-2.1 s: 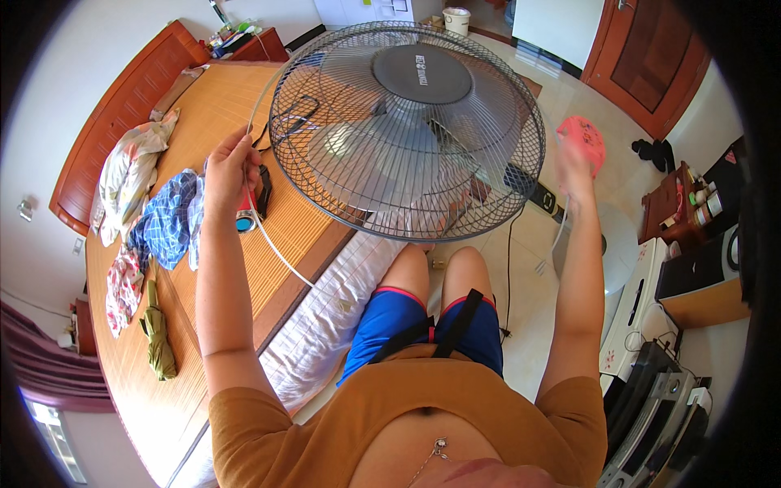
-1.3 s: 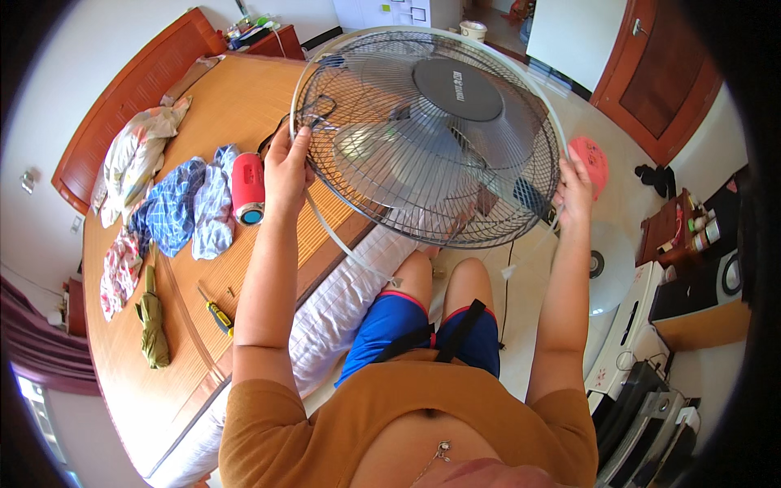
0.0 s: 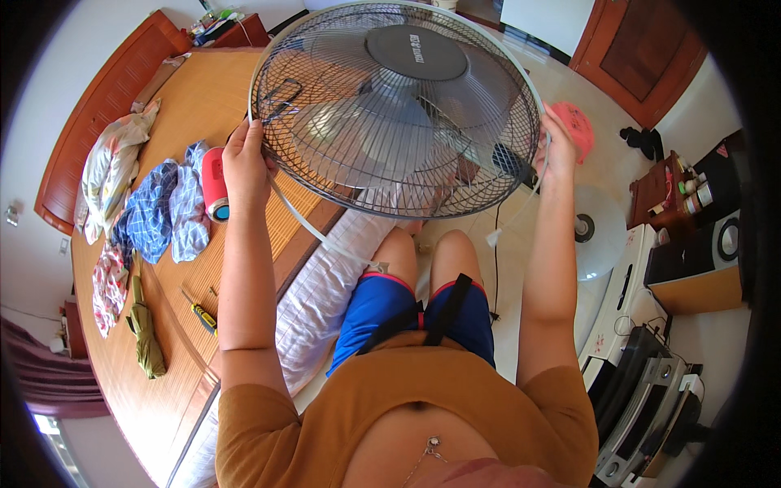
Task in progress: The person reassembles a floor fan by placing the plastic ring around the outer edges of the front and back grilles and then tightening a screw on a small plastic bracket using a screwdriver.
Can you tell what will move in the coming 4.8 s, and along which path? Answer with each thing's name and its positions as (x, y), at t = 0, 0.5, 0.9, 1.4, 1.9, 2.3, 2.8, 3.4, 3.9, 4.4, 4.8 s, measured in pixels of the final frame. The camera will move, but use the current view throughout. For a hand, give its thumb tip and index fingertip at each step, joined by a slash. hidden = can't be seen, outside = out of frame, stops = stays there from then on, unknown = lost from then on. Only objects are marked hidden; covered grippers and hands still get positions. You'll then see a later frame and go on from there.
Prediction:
front wire fan grille: (400, 104) (405, 105) (405, 103) (392, 110) (389, 115) (391, 112) (393, 111) (400, 111) stops
left hand: (257, 124)/(270, 118) (253, 125)/(267, 119) (253, 124)/(270, 119) (248, 130)/(267, 126) (249, 125)/(261, 110) (247, 124)/(263, 115) (248, 122)/(263, 117) (238, 118)/(246, 109) (237, 117)/(244, 107) (239, 126)/(247, 117) (241, 125)/(250, 116)
right hand: (543, 118)/(539, 105) (539, 124)/(529, 111) stops

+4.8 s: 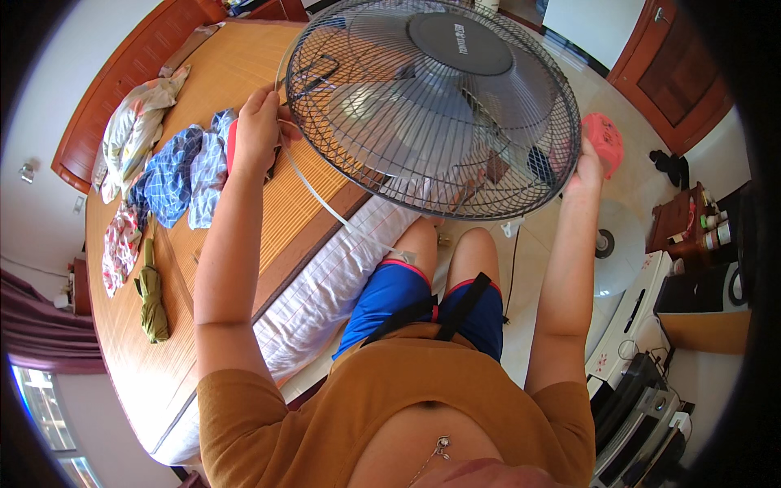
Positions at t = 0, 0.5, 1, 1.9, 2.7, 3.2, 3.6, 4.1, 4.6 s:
front wire fan grille: (439, 98) (435, 100) (435, 101) (433, 99) (435, 83) (442, 91) (448, 94) (425, 90) (408, 97)
white plastic ring: (314, 194) (317, 208) (351, 206) (327, 215) (505, 207) (535, 208) (536, 203) (537, 186) (548, 164)
left hand: (272, 96)/(283, 87) (279, 100)/(290, 93) (287, 105)/(302, 95) (287, 112)/(300, 101) (277, 86)/(288, 76) (281, 78)/(308, 79) (282, 91)/(306, 88) (273, 98)/(292, 94) (259, 108)/(277, 105)
right hand: (575, 131)/(566, 119) (575, 130)/(565, 120) (575, 131)/(566, 120) (574, 130)/(565, 118) (567, 127)/(556, 123) (569, 126)/(563, 122) (571, 128)/(563, 126) (576, 187)/(573, 187) (565, 212)/(558, 210)

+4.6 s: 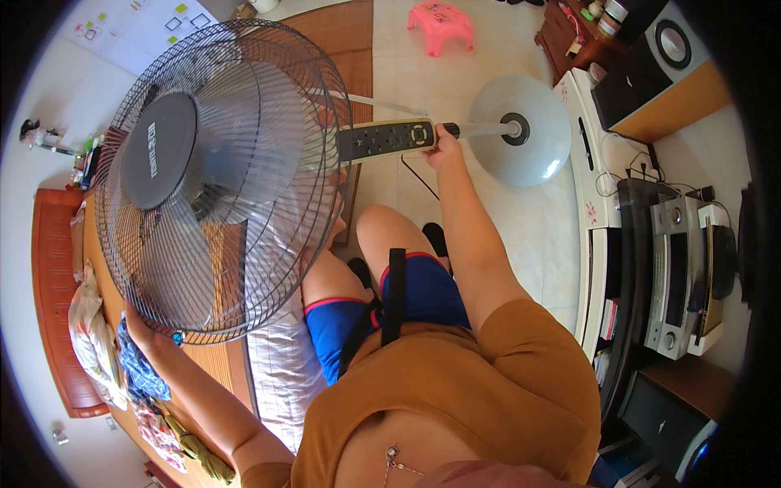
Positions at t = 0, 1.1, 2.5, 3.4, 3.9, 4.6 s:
floor fan with round base: (250, 173) (291, 229) (248, 255) (262, 242) (258, 252) (259, 249)
front wire fan grille: (214, 173) (429, 164) (226, 232) (230, 228) (233, 238) (235, 240)
white plastic ring: (378, 104) (149, 263) (134, 289) (123, 272) (120, 277) (110, 272)
left hand: (130, 294)/(139, 277) (170, 309)/(174, 294) (162, 306)/(171, 302) (134, 283)/(140, 274) (134, 296)/(138, 280) (132, 298)/(135, 283)
right hand: (439, 124)/(432, 127) (513, 213)/(494, 218) (412, 94)/(405, 105) (389, 81)/(367, 83) (394, 90)/(365, 88) (424, 91)/(382, 77)

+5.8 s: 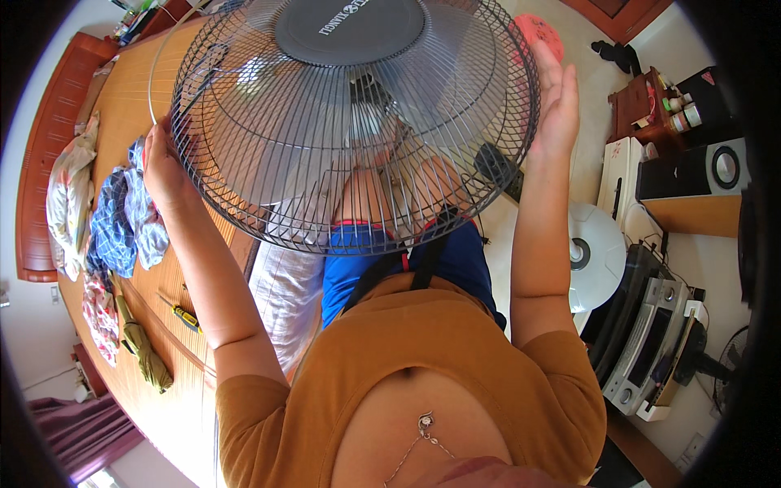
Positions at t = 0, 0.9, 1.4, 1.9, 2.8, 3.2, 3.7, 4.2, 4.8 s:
front wire fan grille: (354, 98) (353, 91) (352, 94) (354, 89) (350, 84) stops
white plastic ring: (153, 76) (160, 81) (158, 86) (160, 80) (160, 79) (189, 168) (155, 96) (109, 120) (183, 238)
left hand: (156, 130)/(169, 114) (167, 113)/(177, 100) (164, 116)/(177, 104) (165, 104)/(177, 96) (163, 104)/(177, 93) (139, 79)/(151, 70) unknown
right hand: (571, 66)/(534, 44) (564, 59)/(529, 37) (564, 61)/(528, 39) (551, 49)/(520, 35) (554, 50)/(529, 35) (585, 28)/(574, 18) outside outside (565, 34)/(560, 25)

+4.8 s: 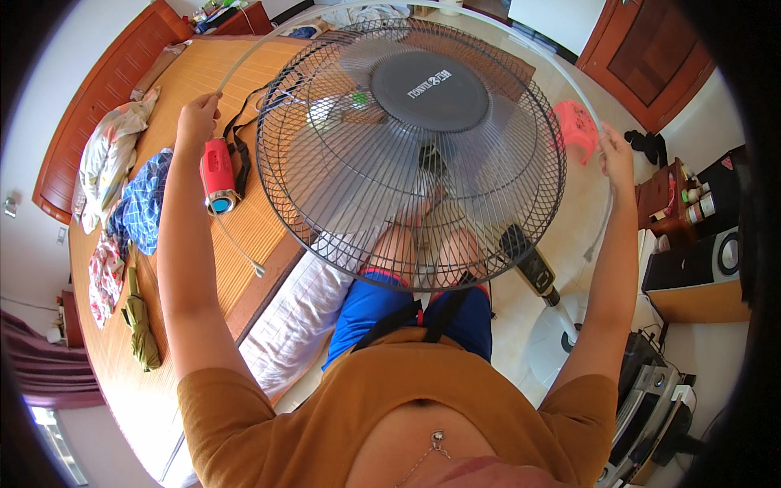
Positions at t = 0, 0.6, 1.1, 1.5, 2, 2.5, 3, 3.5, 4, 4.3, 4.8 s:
white plastic ring: (228, 237) (239, 272) (249, 266) (250, 269) (250, 270) (263, 267) (291, 268) stops
left hand: (215, 96)/(221, 95) (226, 144)/(234, 152) (230, 143)/(239, 150) (230, 142)/(240, 143) (233, 148)/(243, 147) (242, 157)/(254, 155) (253, 158)/(266, 154) stops
right hand: (602, 133)/(599, 123) (593, 173)/(590, 162) (587, 173)/(584, 162) (583, 176)/(581, 165) (585, 180)/(583, 168) (584, 188)/(581, 176) (579, 190)/(575, 178) (569, 193)/(567, 181) stops

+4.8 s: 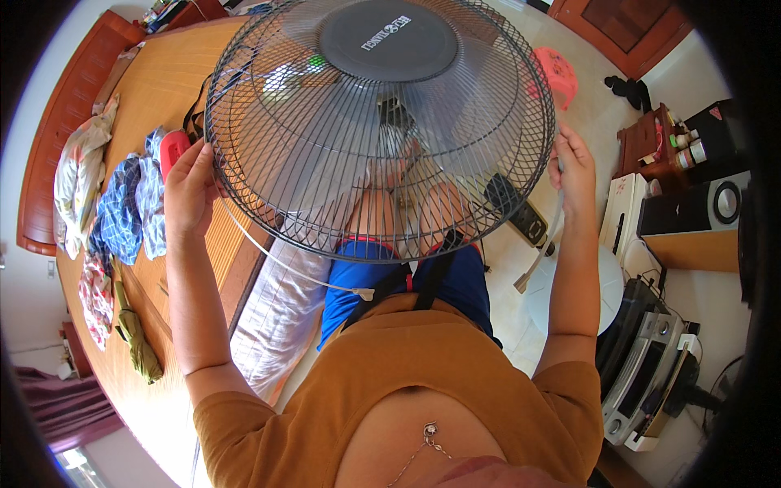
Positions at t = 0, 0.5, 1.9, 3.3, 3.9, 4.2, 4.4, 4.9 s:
floor fan with round base: (397, 134) (394, 136) (396, 134) (397, 140) (403, 137) (420, 133) (414, 123) (416, 118)
front wire fan grille: (382, 105) (381, 106) (380, 107) (382, 118) (386, 120) (398, 105) (395, 98) (399, 95)
white plastic ring: (265, 254) (266, 252) (275, 244) (278, 247) (277, 250) (284, 249) (287, 245) (300, 241)

